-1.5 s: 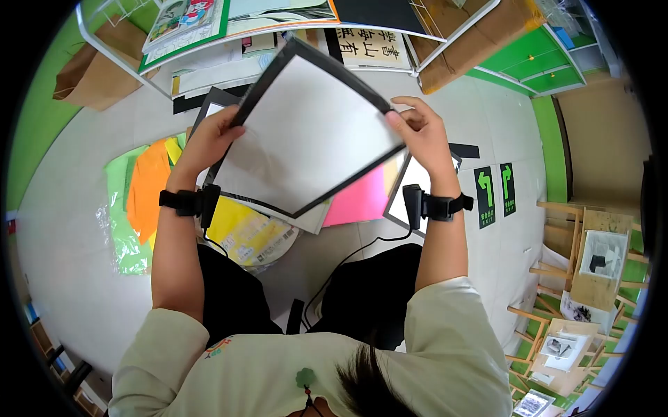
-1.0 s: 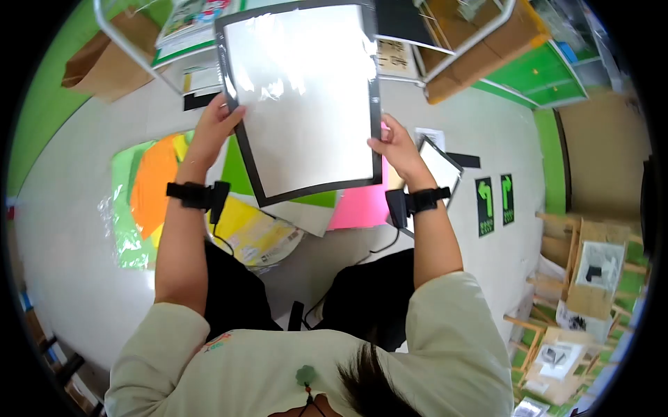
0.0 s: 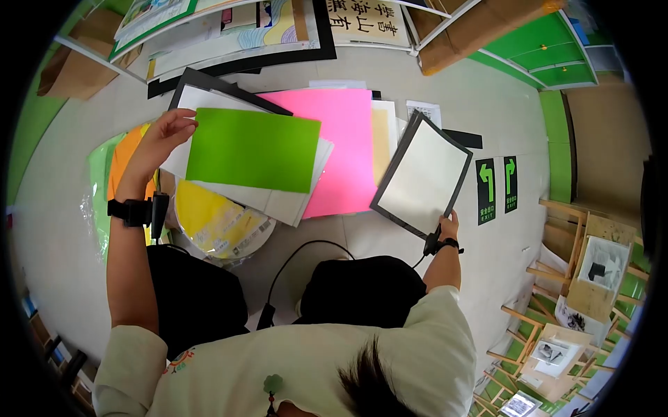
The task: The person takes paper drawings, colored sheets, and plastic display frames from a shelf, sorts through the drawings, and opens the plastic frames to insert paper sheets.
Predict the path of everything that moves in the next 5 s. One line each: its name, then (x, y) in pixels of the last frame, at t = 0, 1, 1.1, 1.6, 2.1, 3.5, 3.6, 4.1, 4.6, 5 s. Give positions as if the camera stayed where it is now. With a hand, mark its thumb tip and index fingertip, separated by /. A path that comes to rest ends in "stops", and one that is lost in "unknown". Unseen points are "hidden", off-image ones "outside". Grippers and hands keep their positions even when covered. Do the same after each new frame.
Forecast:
black-bordered white display frame: (423, 175) (443, 178) stops
bright green paper sheet: (254, 149) (221, 153) (220, 150) (404, 137) (411, 171) (366, 175) stops
black frame in green-printed plastic sleeve: (204, 96) (204, 96) (204, 96) (204, 96) (204, 96) (204, 135) (205, 137) (180, 147) (174, 117) (165, 100)
left hand: (190, 131)/(196, 115) (145, 120)/(144, 110) (144, 116)/(143, 107) (150, 120)/(150, 110) (161, 130)/(161, 120) (213, 172)/(213, 162) (213, 173)/(214, 170) (221, 134)/(210, 121) (198, 84)/(183, 87) (152, 97)/(157, 92)
right hand: (441, 217)/(447, 208) (309, 133)/(311, 125) (317, 132)/(317, 126) (421, 203)/(424, 197) (422, 221)/(422, 220) (281, 147)/(296, 117) (283, 147)/(297, 119) (299, 123)/(306, 107) (266, 113)/(270, 99) (221, 200)/(216, 175)

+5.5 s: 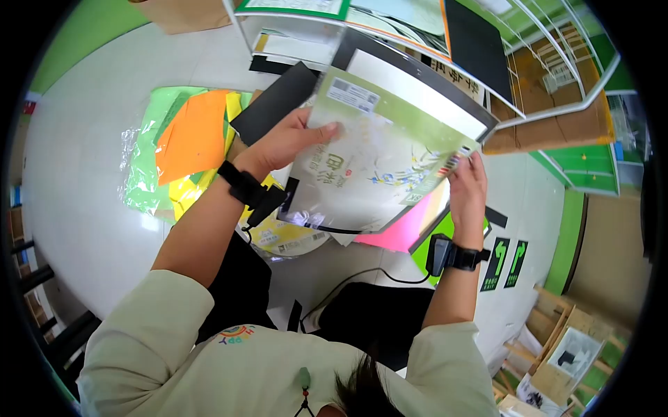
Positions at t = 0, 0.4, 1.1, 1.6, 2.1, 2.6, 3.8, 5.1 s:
black-bordered white display frame: (477, 246) (477, 246) (477, 246) (477, 246) (477, 246) (475, 255) (424, 214) (488, 265)
bright green paper sheet: (433, 242) (433, 242) (433, 242) (433, 242) (433, 242) (464, 240) (386, 202) (459, 241)
black frame in green-printed plastic sleeve: (381, 141) (427, 141) (395, 128) (393, 138) (374, 155) (371, 183) (333, 196) (433, 221)
left hand: (333, 125)/(345, 120) (345, 141)/(341, 135) (331, 123)/(333, 115) (329, 135)/(331, 119) (323, 163)/(328, 146) (326, 190)/(331, 176) (326, 188)/(327, 193) (315, 189)/(300, 177)
right hand: (463, 159)/(466, 145) (491, 163)/(497, 158) (421, 187)/(427, 177) (428, 188)/(433, 177) (455, 267)/(457, 272) (436, 270)/(441, 281) (392, 248)/(399, 235) (440, 289)/(454, 280)

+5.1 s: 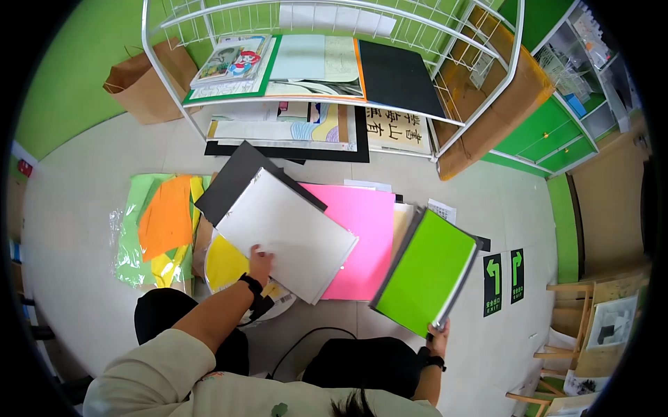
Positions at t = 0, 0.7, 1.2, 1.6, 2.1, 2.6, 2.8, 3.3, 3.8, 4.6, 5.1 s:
bright green paper sheet: (427, 271) (323, 298) stops
purple-bordered sheet in clear sleeve: (287, 235) (287, 235) (277, 247) (301, 230) (253, 222) (256, 234) (253, 219) (264, 188) (291, 210) (294, 224) (285, 234)
left hand: (275, 254)/(261, 246) (249, 248)/(246, 247) (247, 257)/(240, 258) (254, 231)/(245, 234) (234, 225)/(237, 222) (231, 222)/(233, 223) (231, 220)/(235, 219) (204, 154)/(230, 153) (256, 176)/(259, 171) (247, 187)/(262, 194) (252, 189)/(264, 196)
right hand: (428, 326)/(441, 313) (412, 284)/(418, 276) (335, 251)/(342, 238) (344, 233)/(348, 227) (270, 284)/(260, 272) (290, 278)/(282, 266) (288, 267)/(281, 259) (306, 172)/(308, 167) (328, 188)/(331, 189) (316, 195)/(316, 196) (306, 231)/(291, 208)

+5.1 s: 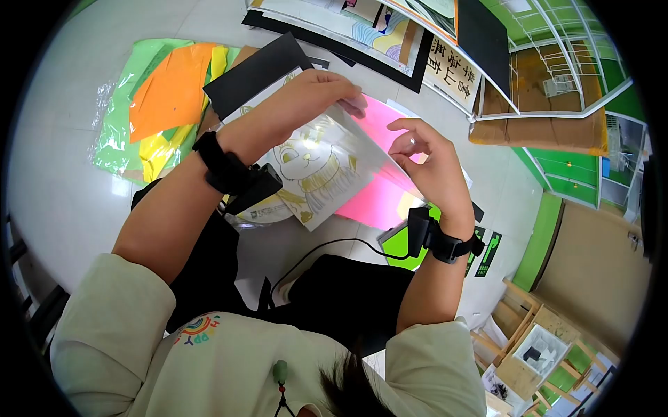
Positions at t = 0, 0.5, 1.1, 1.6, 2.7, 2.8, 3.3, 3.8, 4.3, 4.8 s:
purple-bordered sheet in clear sleeve: (360, 151) (365, 148) (368, 146) (375, 159) (377, 167) (378, 166) (381, 157) (397, 126) (390, 149) (382, 121)
left hand: (358, 91)/(364, 103) (362, 110)/(373, 100) (353, 85)/(369, 87) (384, 123)/(391, 132) (396, 147)/(393, 134) (394, 143)/(395, 132) (387, 138)/(394, 124) (395, 134)/(389, 122) (387, 112)/(400, 107) (378, 94)/(386, 90)
right hand: (396, 160)/(392, 130) (397, 155)/(402, 129) (404, 140)/(412, 127) (387, 141)/(403, 132) (404, 143)/(419, 125) (412, 139)/(427, 127) (413, 132)/(420, 127) (432, 127)/(433, 121) (401, 134)/(427, 99) (417, 133)/(422, 129)

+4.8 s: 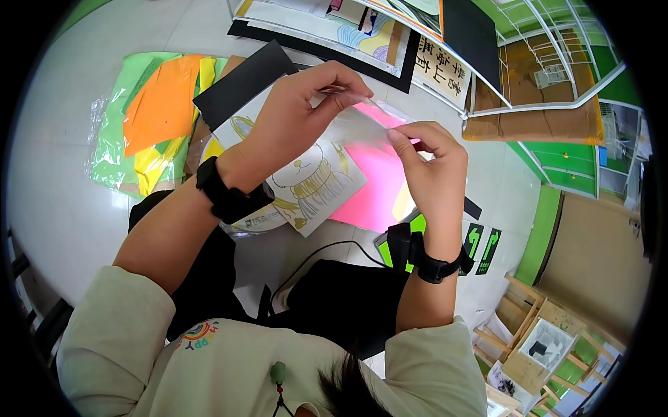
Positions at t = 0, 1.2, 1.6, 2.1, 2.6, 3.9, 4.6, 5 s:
purple-bordered sheet in clear sleeve: (360, 125) (372, 132) (373, 146) (374, 137) (367, 126) (359, 143) (346, 136) (348, 133)
left hand: (353, 99)/(362, 93) (356, 100)/(347, 91) (345, 96)/(344, 81) (346, 109)/(366, 102) (350, 102)/(355, 92) (368, 125)/(388, 102) (371, 126)/(397, 96) (373, 130)/(394, 91)
right hand: (397, 134)/(403, 130) (425, 129)/(437, 136) (415, 135)/(427, 139) (421, 154)/(431, 144) (419, 134)/(422, 123) (399, 133)/(408, 121) (380, 138)/(399, 124) (388, 141)/(399, 129)

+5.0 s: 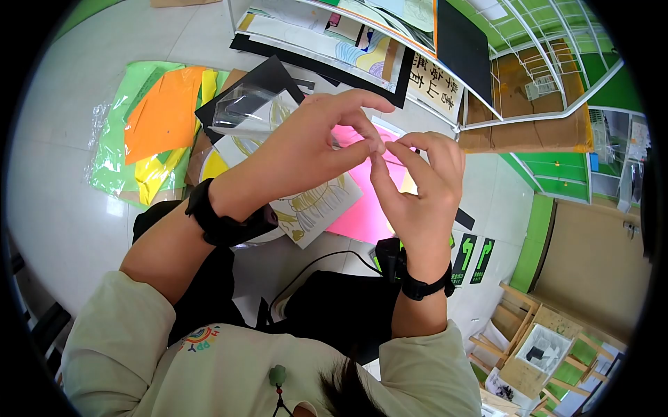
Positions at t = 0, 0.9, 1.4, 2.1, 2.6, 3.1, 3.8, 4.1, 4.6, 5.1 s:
purple-bordered sheet in clear sleeve: (350, 151) (366, 154) (363, 157) (333, 186) (329, 185) (329, 189) (383, 133) (380, 113) (351, 154) (353, 147)
left hand: (372, 148)/(391, 113) (372, 142)/(389, 118) (361, 143)/(371, 113) (365, 146)/(369, 127) (369, 149)/(374, 132) (376, 160)/(376, 131) (331, 139)/(331, 125) (308, 99)/(303, 94) (314, 93)/(313, 82) (308, 86)/(308, 89)
right hand: (385, 158)/(395, 148) (402, 155)/(407, 147) (396, 147)/(396, 132) (376, 168)/(382, 146) (375, 168)/(387, 151) (382, 171)/(384, 158) (464, 139)/(469, 139) (489, 147)/(493, 147) (461, 140)/(460, 142) (447, 139)/(446, 130)

